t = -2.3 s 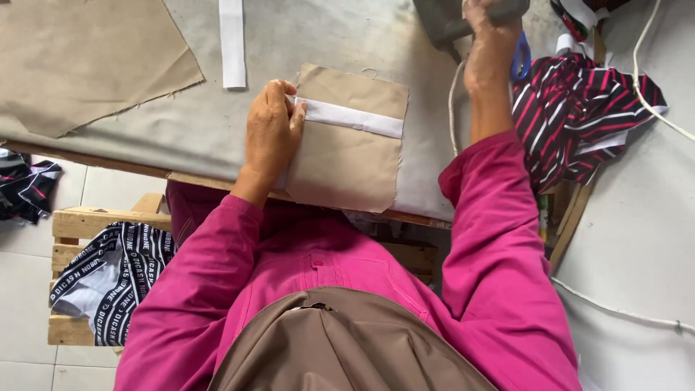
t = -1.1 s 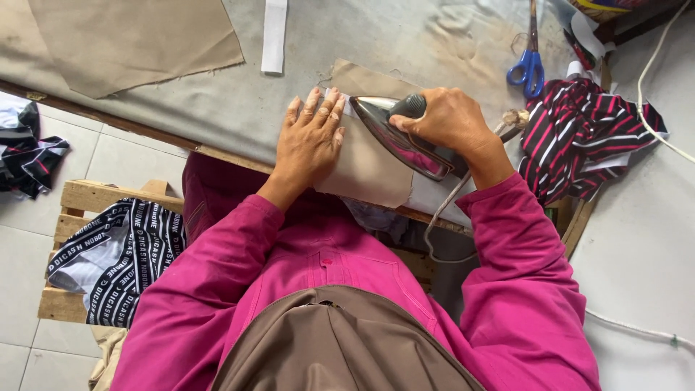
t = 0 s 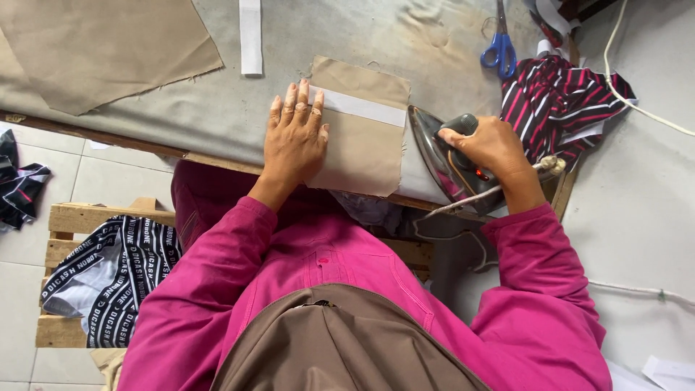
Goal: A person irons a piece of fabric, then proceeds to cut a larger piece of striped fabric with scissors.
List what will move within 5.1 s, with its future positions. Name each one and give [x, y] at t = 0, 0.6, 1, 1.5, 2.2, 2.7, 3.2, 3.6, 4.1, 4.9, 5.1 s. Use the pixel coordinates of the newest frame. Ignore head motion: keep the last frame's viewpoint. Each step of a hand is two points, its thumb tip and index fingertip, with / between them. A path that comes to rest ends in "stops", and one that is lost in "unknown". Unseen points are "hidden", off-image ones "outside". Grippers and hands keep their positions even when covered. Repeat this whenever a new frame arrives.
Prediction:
electric clothes iron: [456, 160] [324, 94] [318, 90] [315, 90] [306, 78] [302, 39] [388, 42] [355, 107] [355, 105] [395, 107] [401, 108]
left hand: [325, 125]/[321, 92] [375, 201]/[377, 179] [422, 201]/[408, 155] [432, 200]/[435, 135] [433, 198]/[431, 137] [434, 197]/[431, 140] [383, 200]/[372, 196] [300, 162]/[299, 152] [313, 163]/[313, 158] [315, 169]/[316, 161] [331, 141]/[329, 132]
right hand: [441, 135]/[460, 138] [305, 91]/[327, 72] [299, 83]/[328, 67] [297, 84]/[329, 63] [283, 68]/[314, 44] [278, 26]/outside [371, 17]/[394, 8] [342, 99]/[368, 79] [343, 107]/[360, 82] [382, 94]/[406, 81] [388, 93]/[414, 81]

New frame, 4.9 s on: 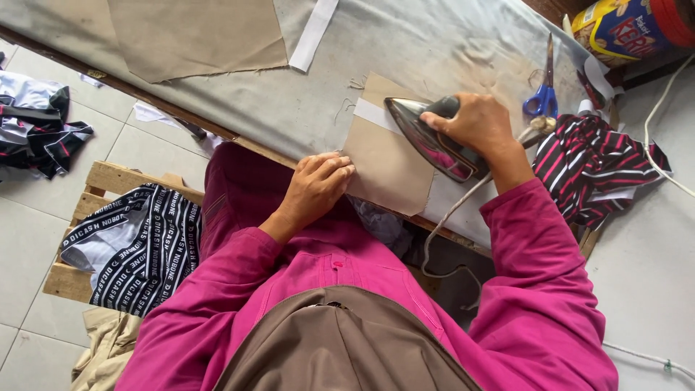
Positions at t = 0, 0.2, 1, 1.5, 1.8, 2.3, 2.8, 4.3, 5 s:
electric clothes iron: [437, 136] [442, 138] [459, 134] stops
left hand: [351, 177]/[353, 171] [371, 155]/[371, 146] [378, 151]/[365, 110] [377, 150]/[354, 107] [376, 150]/[355, 105] [377, 150]/[354, 105] [375, 150]/[354, 107] [400, 169]/[384, 148] [352, 226]/[356, 218]
right hand: [426, 121]/[450, 114] [431, 122]/[457, 115] [480, 76]/[471, 113] [475, 77]/[474, 114] [473, 78]/[477, 114] [470, 79]/[482, 115] [470, 79]/[477, 115] [409, 170]/[408, 166] [354, 223]/[354, 223]

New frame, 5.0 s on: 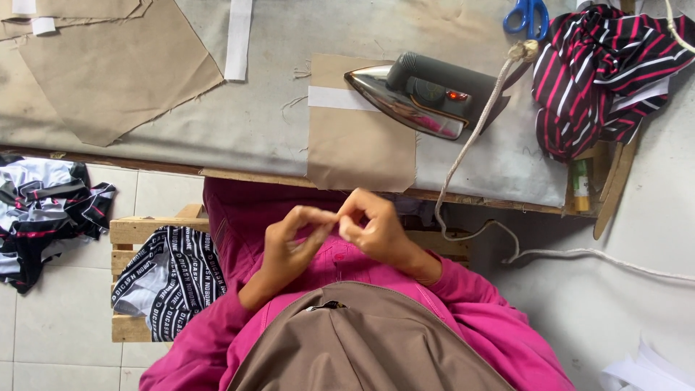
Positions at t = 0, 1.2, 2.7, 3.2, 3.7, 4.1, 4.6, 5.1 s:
electric clothes iron: [424, 93] [424, 93] [425, 62] [438, 33] outside stops
left hand: [333, 226]/[333, 217] [309, 208]/[308, 198] [377, 174]/[365, 131] [322, 116]/[315, 94] [317, 79]/[310, 74] [317, 93]/[315, 84] [318, 110]/[307, 67] [315, 97]/[321, 69]
right hand: [338, 220]/[337, 221] [322, 209]/[321, 208] [396, 29]/[436, 29] unknown

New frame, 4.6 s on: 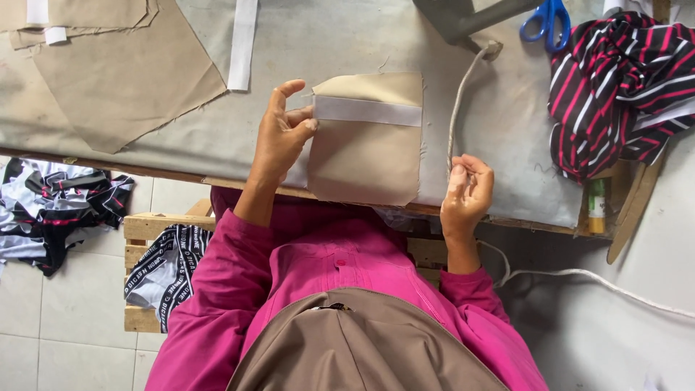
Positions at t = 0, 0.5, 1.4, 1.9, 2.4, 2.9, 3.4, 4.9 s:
beige fabric piece with white strip: [366, 140] [359, 146] [88, 21] stops
beige fabric piece: [125, 81] [125, 81] [125, 81] [120, 79] [243, 153] [346, 160] [333, 177] [363, 137]
left hand: [314, 127]/[303, 84] [313, 113]/[317, 86] [96, 36]/[48, 23] [183, 120]/[170, 112] [306, 176]/[303, 165] [330, 146]/[342, 135] [331, 180]/[340, 179] [255, 93]/[245, 76]
right hand: [461, 168]/[464, 160] [455, 169]/[460, 162] [456, 169]/[457, 162] [455, 170]/[457, 165] [396, 211]/[400, 187] [397, 150]/[401, 133] [340, 201]/[344, 169] [426, 112]/[433, 103]

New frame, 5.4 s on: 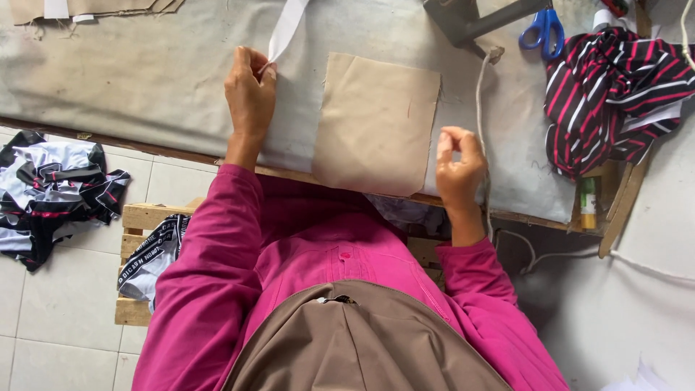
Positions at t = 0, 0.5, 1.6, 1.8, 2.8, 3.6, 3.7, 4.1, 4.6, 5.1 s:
electric clothes iron: [472, 22] [472, 22] [472, 22] [472, 22] [472, 22] [472, 22] [472, 22] [472, 22] [472, 22] [473, 1]
white fabric strip: [286, 29] [387, 193] [381, 101] [383, 88] [391, 56] [376, 56] [378, 56] [393, 48] [392, 47] [379, 58]
left hand: [270, 69]/[263, 69] [333, 210]/[340, 192] [324, 107]/[324, 108] [327, 101]/[325, 77] [337, 96]/[329, 77] [343, 115]/[331, 93] stops
right hand: [447, 137]/[443, 132] [399, 196]/[388, 154] [435, 120]/[432, 111] [430, 113]/[441, 98] [427, 107]/[448, 95] [428, 109]/[445, 97] [427, 109]/[445, 97] [427, 107]/[443, 100] [478, 69]/[513, 56] outside

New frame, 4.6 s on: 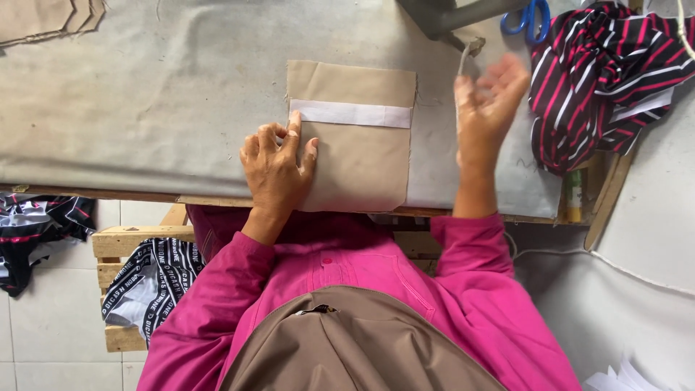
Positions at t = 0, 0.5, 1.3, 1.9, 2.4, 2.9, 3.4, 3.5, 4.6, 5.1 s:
electric clothes iron: [447, 16] [447, 4] [395, 139] [408, 147] [441, 161] [484, 180] [311, 100] [289, 112] [281, 108] [262, 59]
white fabric strip: [351, 114] [330, 149] [287, 191] stops
left hand: [312, 140]/[296, 115] [309, 142]/[295, 116] [306, 142]/[301, 119] [321, 142]/[306, 104] [323, 141]/[309, 104] [325, 149]/[310, 109] [381, 229]/[387, 210] [382, 226]/[383, 200] [440, 198]/[427, 154] [436, 205]/[422, 162]
right hand: [458, 79]/[495, 63] outside [378, 126]/[411, 105] [392, 129]/[428, 112] [424, 133]/[462, 125] [476, 145]/[509, 142] [282, 90]/[318, 61] [259, 100]/[295, 67] [251, 91]/[291, 64] [219, 25]/outside

